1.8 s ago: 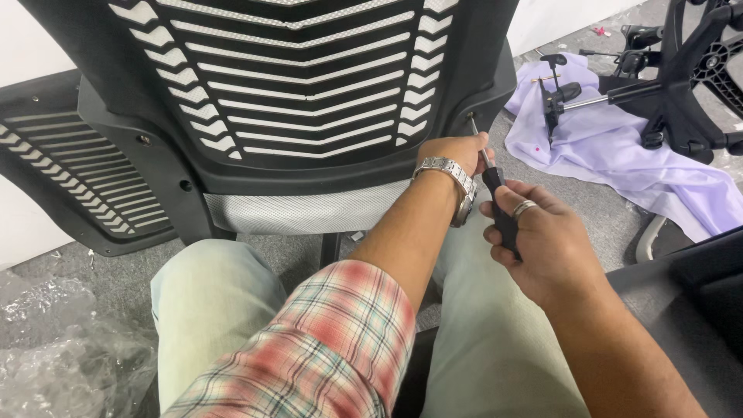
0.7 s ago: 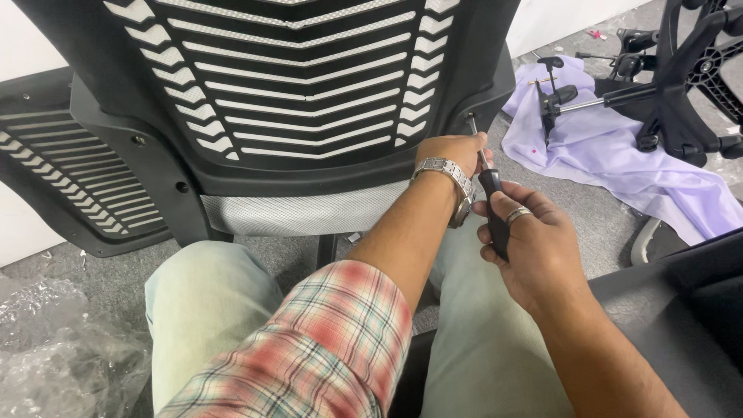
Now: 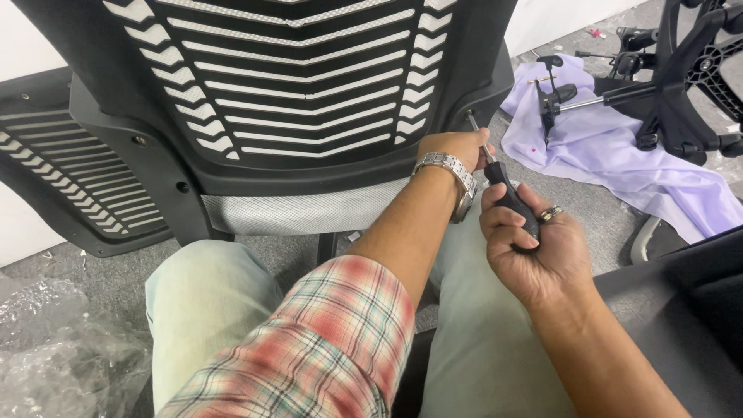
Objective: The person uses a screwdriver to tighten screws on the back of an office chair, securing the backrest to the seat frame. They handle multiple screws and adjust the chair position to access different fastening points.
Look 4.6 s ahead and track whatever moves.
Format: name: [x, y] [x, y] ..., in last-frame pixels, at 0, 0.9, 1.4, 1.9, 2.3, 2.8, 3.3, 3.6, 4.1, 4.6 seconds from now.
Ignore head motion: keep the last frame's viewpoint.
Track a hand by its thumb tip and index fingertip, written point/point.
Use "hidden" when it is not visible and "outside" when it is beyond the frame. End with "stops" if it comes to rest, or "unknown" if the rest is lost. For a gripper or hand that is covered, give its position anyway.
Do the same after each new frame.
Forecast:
right hand: [524, 190]/[495, 180] [507, 188]/[500, 178] [512, 190]/[502, 185] [525, 184]/[500, 185] [505, 184]/[491, 181] [526, 177]/[497, 173] [506, 186]/[498, 178] [516, 174]/[491, 169] [520, 176]/[489, 177] [492, 185]/[489, 181]

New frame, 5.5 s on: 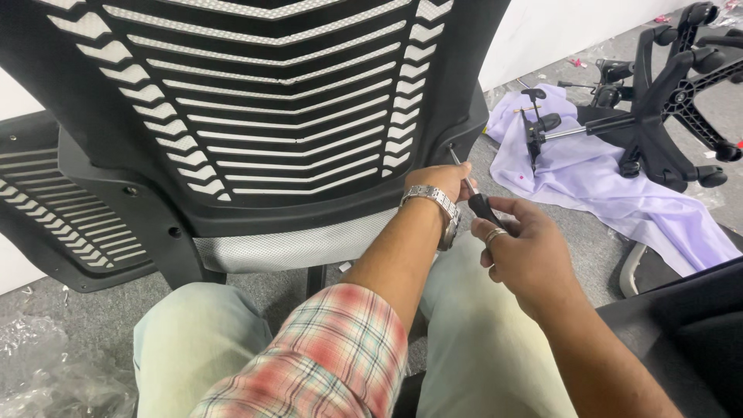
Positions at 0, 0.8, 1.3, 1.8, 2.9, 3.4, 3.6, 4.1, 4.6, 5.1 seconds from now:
black-handled screwdriver: [478, 204] [481, 205] [477, 206] [479, 203] [480, 200] [480, 205] [482, 218] [505, 225] [514, 251] [563, 300]
brass screw: [449, 145] [454, 146] [451, 148] [455, 147] [449, 148] [450, 150] [462, 129] stops
left hand: [468, 165]/[471, 175] [472, 166]/[474, 174] [469, 167]/[471, 176] [473, 167]/[474, 180] [472, 162]/[474, 170] [471, 164]/[471, 175] [474, 173]/[477, 186] [529, 219]/[499, 208] [537, 228]/[535, 238] [600, 271]/[592, 288]
right hand: [479, 227]/[488, 209] [509, 215]/[482, 210] [497, 217]/[479, 215] [498, 216]/[486, 217] [508, 208]/[484, 211] [508, 214]/[478, 215] [517, 226]/[482, 227] [571, 233]/[509, 232] [655, 275]/[582, 267] [710, 328]/[643, 315]

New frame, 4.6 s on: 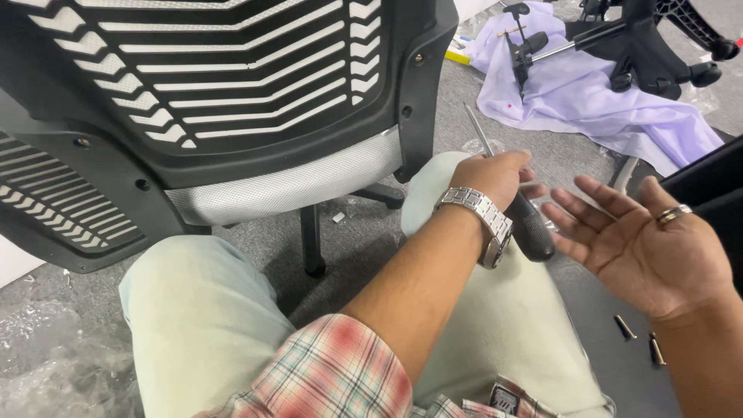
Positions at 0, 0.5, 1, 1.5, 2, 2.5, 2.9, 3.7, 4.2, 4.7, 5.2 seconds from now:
black-handled screwdriver: [504, 180] [560, 223] [601, 276] [578, 300] [579, 300] [576, 297] [572, 300] [576, 313] [583, 316] [589, 290] [557, 252]
brass screw: [656, 348] [656, 348] [656, 348] [656, 348] [656, 348] [656, 348] [656, 348] [629, 320] [642, 336] [619, 296] [588, 244]
brass screw: hidden [638, 326] [638, 326] [638, 326] [635, 322] [677, 325] [610, 312] stops
left hand: [525, 151]/[525, 163] [596, 185]/[590, 205] [631, 262]/[628, 273] [615, 295]/[612, 306] [614, 300]/[609, 314] [599, 292]/[598, 308] [595, 295]/[592, 310] [601, 309]/[596, 322] [609, 310]/[600, 322] [634, 263]/[624, 288] [591, 218]/[589, 240]
right hand: [656, 178]/[577, 184] [717, 226]/[646, 225] [695, 290]/[680, 288] [618, 343]/[645, 345] [630, 334]/[636, 346] [677, 325]/[647, 338] [645, 335]/[649, 347] [612, 342]/[626, 337] [623, 358]/[636, 368] [626, 283]/[619, 292] [599, 230]/[595, 232]

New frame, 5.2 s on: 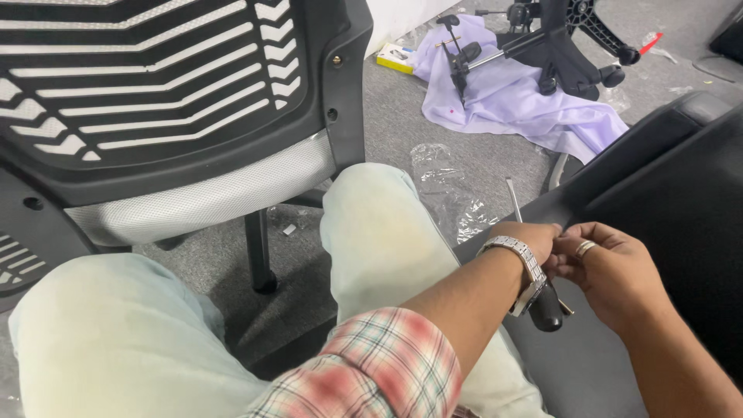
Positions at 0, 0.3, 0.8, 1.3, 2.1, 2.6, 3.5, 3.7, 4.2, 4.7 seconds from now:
black-handled screwdriver: [529, 255] [513, 224] [443, 169] [350, 158] [329, 177] [332, 175] [339, 170] stops
brass screw: [556, 239] [536, 204] [448, 150] [359, 104] [353, 90] [349, 90] [352, 83] [349, 83] hidden hidden
brass screw: hidden hidden [464, 154] [366, 142] [346, 162] [347, 161] [355, 156] stops
left hand: [559, 223]/[558, 244] [542, 186]/[539, 211] [462, 114]/[470, 143] [364, 114]/[369, 143] [343, 144]/[353, 155] [344, 139]/[355, 152] [353, 136]/[364, 147] stops
right hand: [567, 235]/[564, 237] [558, 206]/[555, 201] [482, 134]/[469, 132] [385, 107]/[384, 102] [369, 97]/[374, 98] [366, 95]/[370, 97] [366, 94]/[378, 84] [364, 89]/[375, 90] [365, 80]/[377, 104] [356, 82]/[372, 109]

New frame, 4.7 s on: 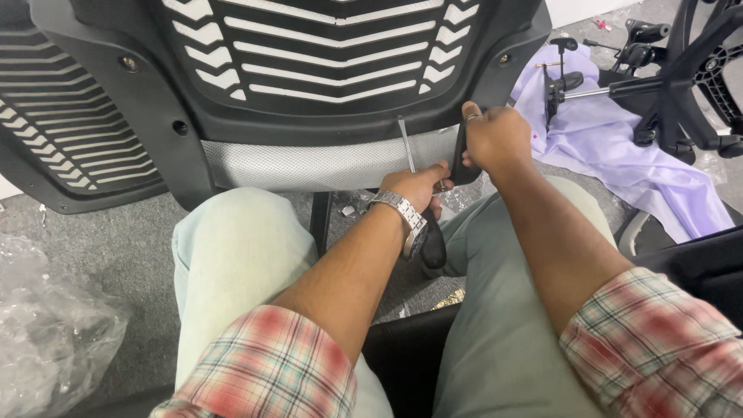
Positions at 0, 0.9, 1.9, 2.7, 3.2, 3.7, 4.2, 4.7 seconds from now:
right hand: [466, 106]/[473, 137] [461, 106]/[469, 136] [477, 104]/[479, 135] [485, 106]/[479, 135] [479, 107]/[469, 130] [482, 116]/[484, 117] [479, 107]/[479, 132] [477, 109]/[482, 137]

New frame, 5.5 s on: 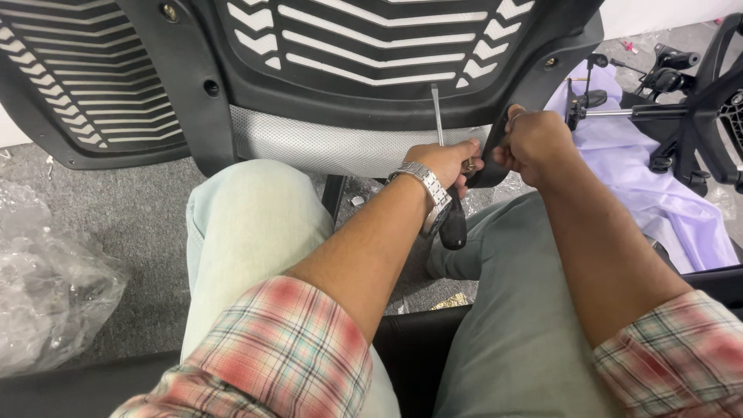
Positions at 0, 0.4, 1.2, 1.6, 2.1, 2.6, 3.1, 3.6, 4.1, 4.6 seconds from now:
right hand: [509, 124]/[505, 127] [507, 108]/[512, 130] [523, 104]/[509, 110] [501, 107]/[508, 124] [521, 99]/[511, 120] [525, 104]/[517, 125] [518, 106]/[514, 128] [515, 106]/[509, 129] [524, 111]/[524, 107] [510, 102]/[508, 125]

